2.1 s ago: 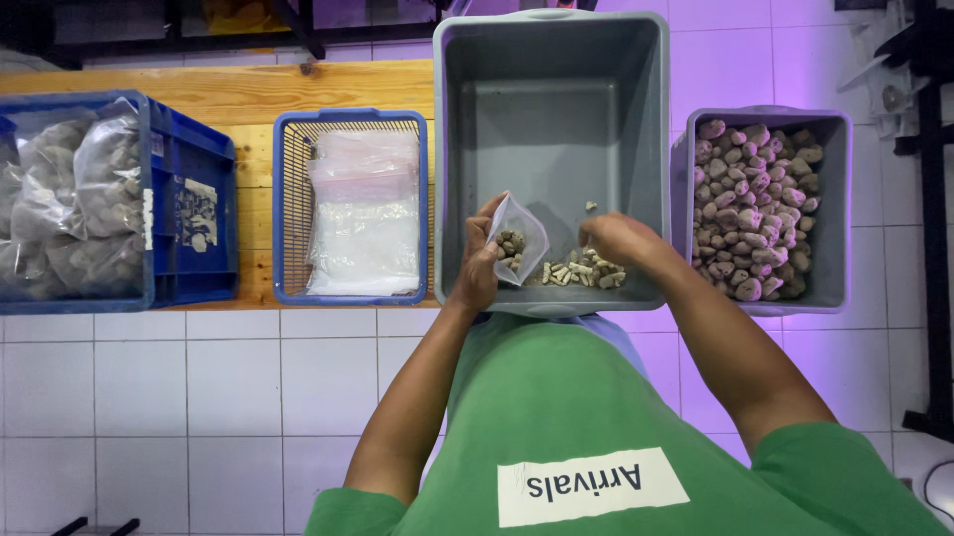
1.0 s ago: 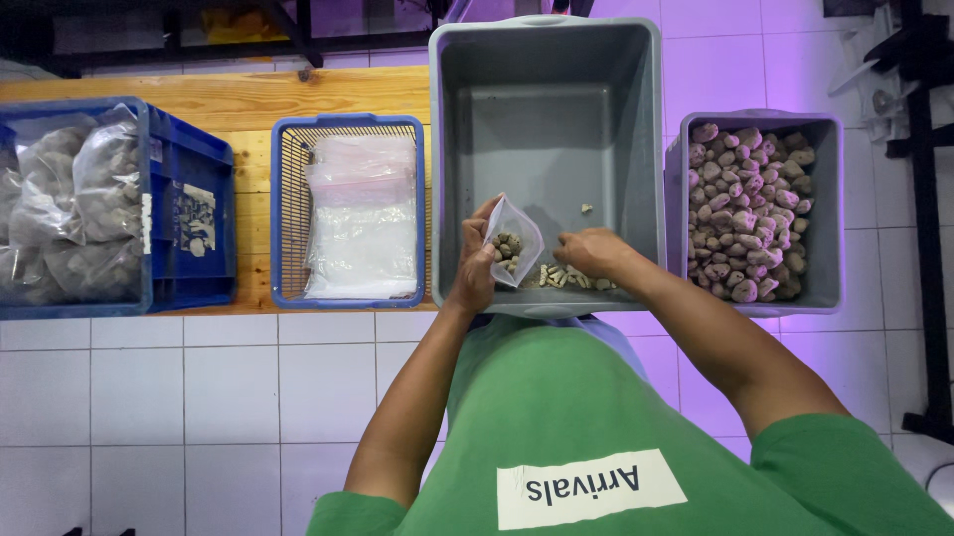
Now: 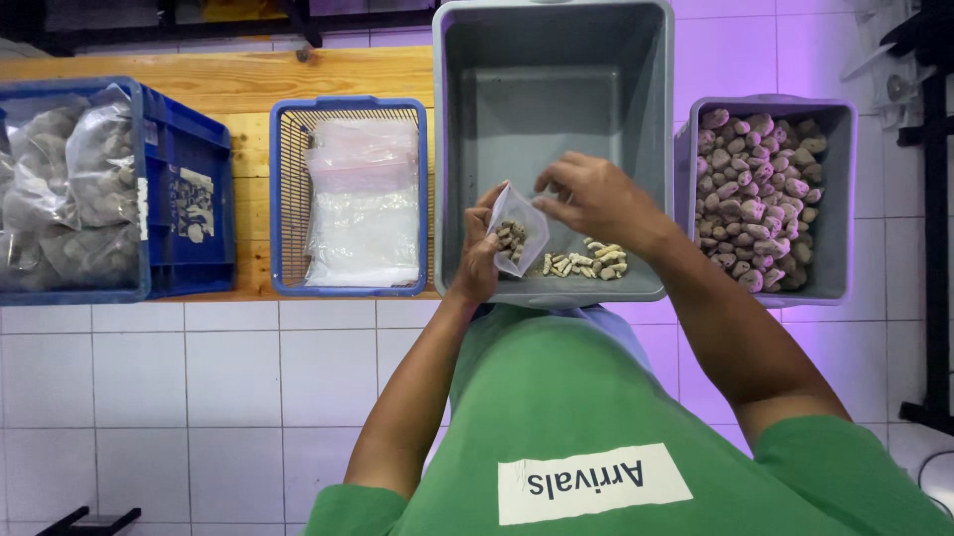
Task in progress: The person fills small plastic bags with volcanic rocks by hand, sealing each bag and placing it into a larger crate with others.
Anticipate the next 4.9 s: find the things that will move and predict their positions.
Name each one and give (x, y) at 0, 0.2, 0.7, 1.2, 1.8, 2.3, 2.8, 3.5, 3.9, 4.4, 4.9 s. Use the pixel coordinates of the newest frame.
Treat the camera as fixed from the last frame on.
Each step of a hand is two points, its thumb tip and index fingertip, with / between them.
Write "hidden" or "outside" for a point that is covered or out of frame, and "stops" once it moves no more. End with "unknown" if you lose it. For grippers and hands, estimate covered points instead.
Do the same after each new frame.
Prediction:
right hand: (540, 211)/(542, 199) (594, 227)/(587, 231) (612, 255)/(602, 254) (598, 284)/(595, 278) (610, 289)/(607, 287) (592, 282)/(595, 282) (582, 279)/(583, 285) (528, 213)/(521, 201) (582, 267)/(578, 261) (581, 270)/(582, 262) (522, 231)/(532, 218)

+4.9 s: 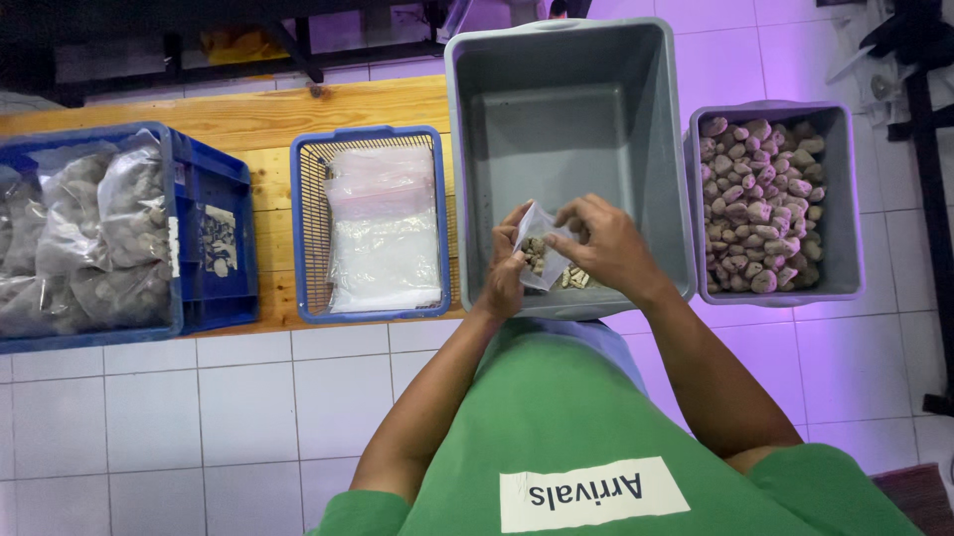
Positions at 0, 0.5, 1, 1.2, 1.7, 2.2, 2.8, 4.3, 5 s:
small clear zip bag with rocks: (540, 249) (533, 246) (450, 236) (377, 240) (346, 273) (358, 280) (362, 286) (344, 295) (344, 295)
left hand: (524, 260)/(525, 254) (515, 255)/(516, 252) (392, 273)/(390, 255) (296, 287)/(292, 265) (286, 302)/(279, 287) (276, 300)/(274, 300) (290, 328)/(283, 331) (600, 323)/(594, 316) (788, 295)/(786, 288)
right hand: (551, 247)/(559, 234) (559, 260)/(563, 234) (444, 238)/(439, 205) (341, 229)/(328, 201) (289, 263)/(276, 256) (344, 279)/(335, 273) (366, 303)/(345, 287) (600, 313)/(600, 299) (783, 282)/(774, 276)

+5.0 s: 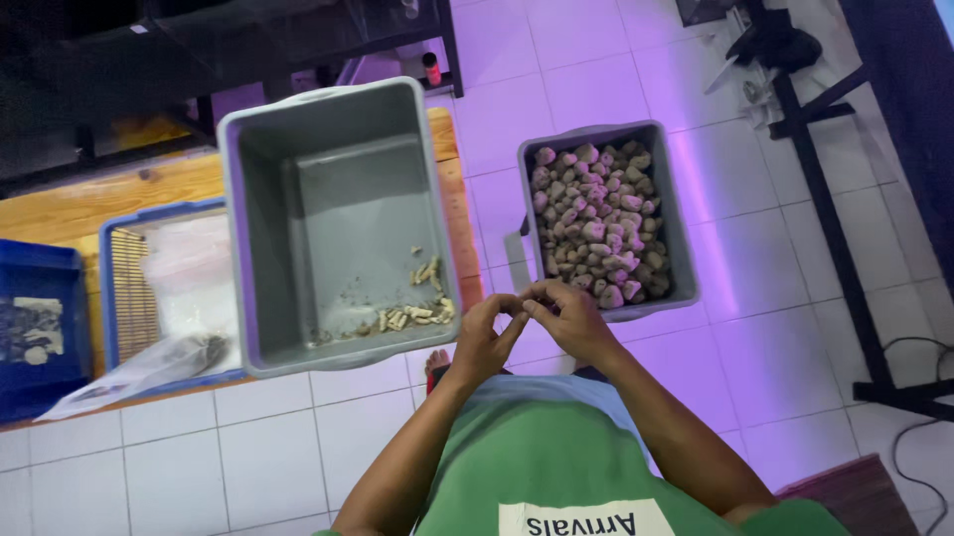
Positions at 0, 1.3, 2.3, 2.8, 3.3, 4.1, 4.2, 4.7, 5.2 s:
gray tub full of volcanic rocks: (608, 223) (609, 231) (634, 235) (662, 235) (675, 229) (387, 260) (352, 263) (295, 249) (310, 225)
left hand: (528, 323)/(524, 317) (545, 243)/(533, 251) (551, 260)/(551, 264) (552, 270)/(549, 274) (555, 269)/(553, 272) (225, 293)/(231, 290) (187, 301)/(162, 313) (136, 301)/(147, 297) (184, 281)/(191, 272)
right hand: (526, 310)/(523, 304) (676, 232)/(682, 244) (705, 242)/(704, 245) (753, 237)/(743, 229) (779, 226)/(772, 221) (517, 267)/(519, 266) (486, 271)/(487, 265) (419, 255)/(419, 248) (414, 239)/(421, 237)

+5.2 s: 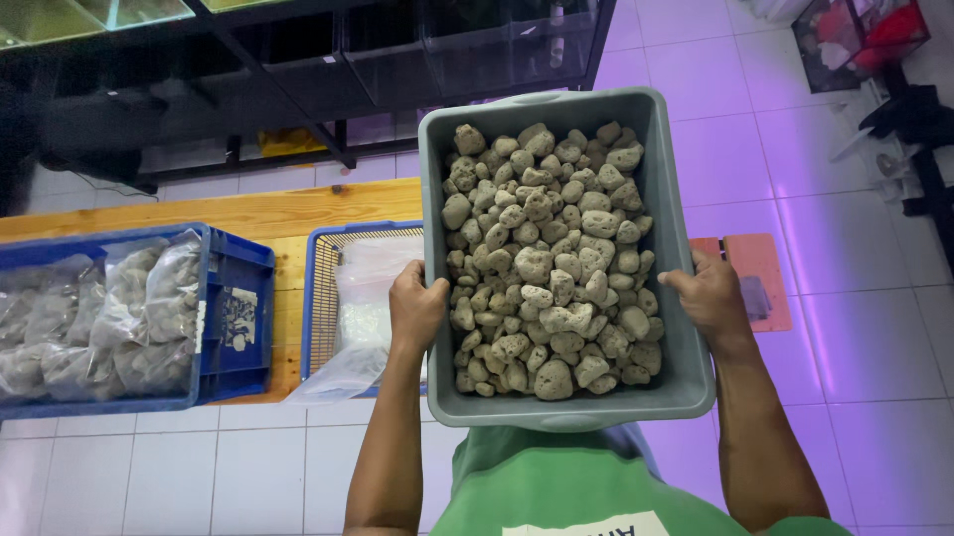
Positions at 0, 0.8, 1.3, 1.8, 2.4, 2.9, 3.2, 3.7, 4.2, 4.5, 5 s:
small clear zip bag with rocks: (343, 374) (343, 374) (343, 374) (343, 374) (343, 374) (354, 375) (356, 372) (359, 359) (428, 353) (469, 341) (492, 354)
gray tub full of volcanic rocks: (559, 259) (550, 277) stops
left hand: (438, 296)/(442, 288) (450, 309)/(449, 305) (450, 310)/(443, 310) (451, 303)/(435, 304) (335, 350)/(326, 336) (300, 396)/(305, 382) (304, 374)/(305, 368) (287, 403)/(290, 354) (411, 422)/(384, 322) (496, 385)/(449, 307) (492, 418)/(458, 322)
right hand: (660, 286)/(666, 285) (645, 298)/(656, 305) (642, 300)/(660, 306) (626, 279)/(662, 285) (406, 336)/(427, 321) (302, 417)/(302, 409) (291, 416)/(307, 416) (334, 399)/(325, 369) (385, 409)/(348, 387) (463, 376)/(446, 362) (561, 344)/(564, 327)

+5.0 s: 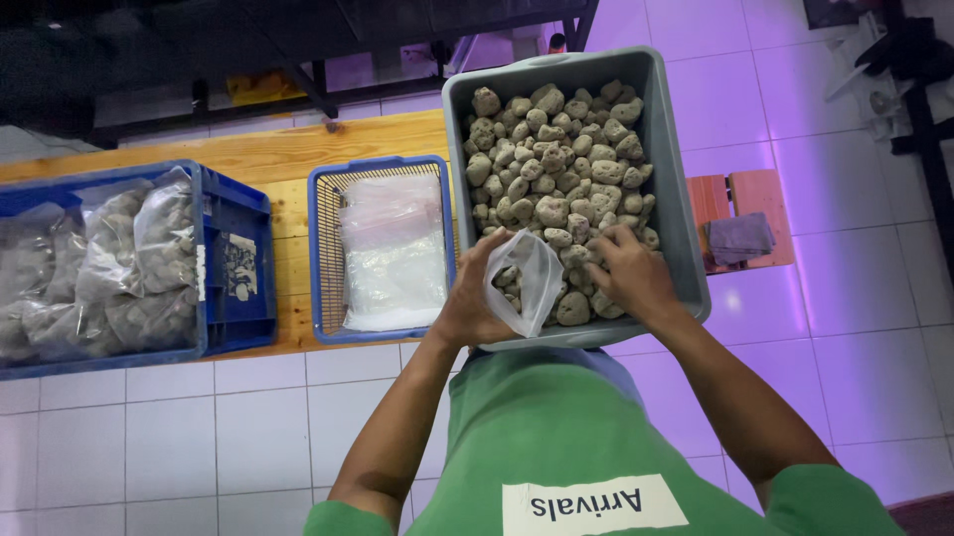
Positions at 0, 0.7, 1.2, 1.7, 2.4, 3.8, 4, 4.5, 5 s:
small clear zip bag with rocks: (522, 283) (510, 272) (512, 274) (512, 271) (511, 277) (506, 256) (504, 237) (512, 260) (505, 260)
left hand: (537, 339)/(499, 240) (538, 310)/(481, 230) (541, 325)/(470, 234) (541, 313)/(478, 224) (539, 334)/(474, 229) (531, 293)/(462, 217) (528, 272)/(458, 197) (540, 315)/(475, 223) (531, 317)/(466, 225)
right hand: (593, 270)/(595, 253) (546, 271)/(529, 262) (570, 259)/(562, 233) (550, 282)/(538, 245) (572, 240)/(575, 213) (580, 291)/(573, 262) (582, 294)/(573, 272) (546, 285)/(541, 255) (597, 231)/(607, 208)

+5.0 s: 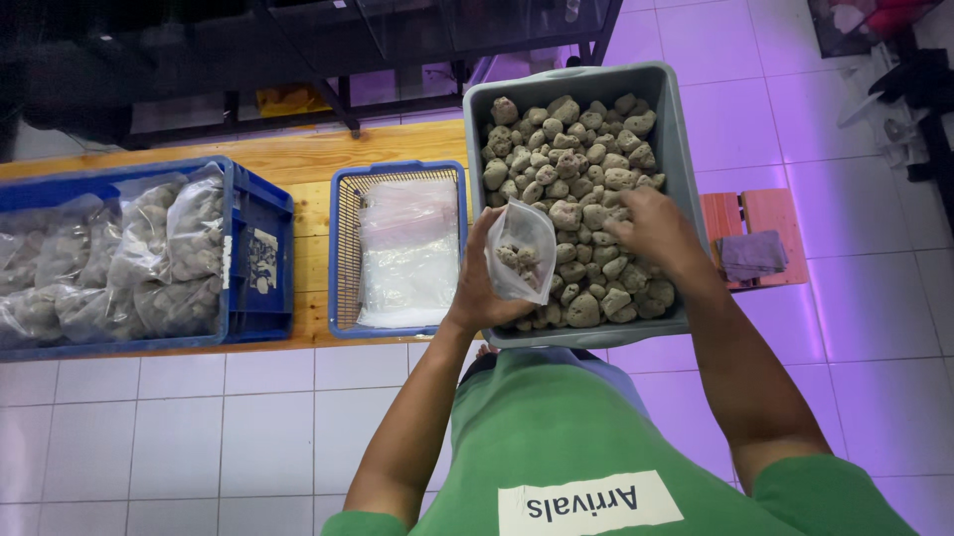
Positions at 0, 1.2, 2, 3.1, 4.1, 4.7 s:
right hand: (609, 233)/(620, 212) (571, 304)/(566, 280) (568, 271)/(568, 251) (584, 226)/(586, 209) (594, 209)/(594, 202) (589, 211)/(591, 185)

